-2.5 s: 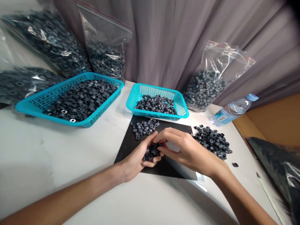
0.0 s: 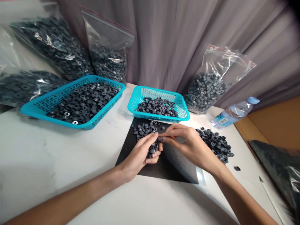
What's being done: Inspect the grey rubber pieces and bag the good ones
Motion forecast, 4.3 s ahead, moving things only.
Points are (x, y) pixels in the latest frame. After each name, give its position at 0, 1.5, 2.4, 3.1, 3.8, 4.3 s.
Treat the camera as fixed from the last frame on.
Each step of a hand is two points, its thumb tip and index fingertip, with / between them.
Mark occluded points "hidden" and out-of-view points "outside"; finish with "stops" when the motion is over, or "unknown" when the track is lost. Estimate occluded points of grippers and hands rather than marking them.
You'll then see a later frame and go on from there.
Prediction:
left hand: (161, 134)/(161, 142) (159, 135)/(161, 140) (158, 136)/(162, 140) (158, 137)/(160, 144) (160, 140)/(159, 146) (160, 138)/(157, 145)
right hand: (163, 138)/(157, 139) (165, 139)/(162, 138) (161, 142)/(158, 138) (179, 156)/(176, 155) (156, 150)/(158, 149) (162, 130)/(157, 123)

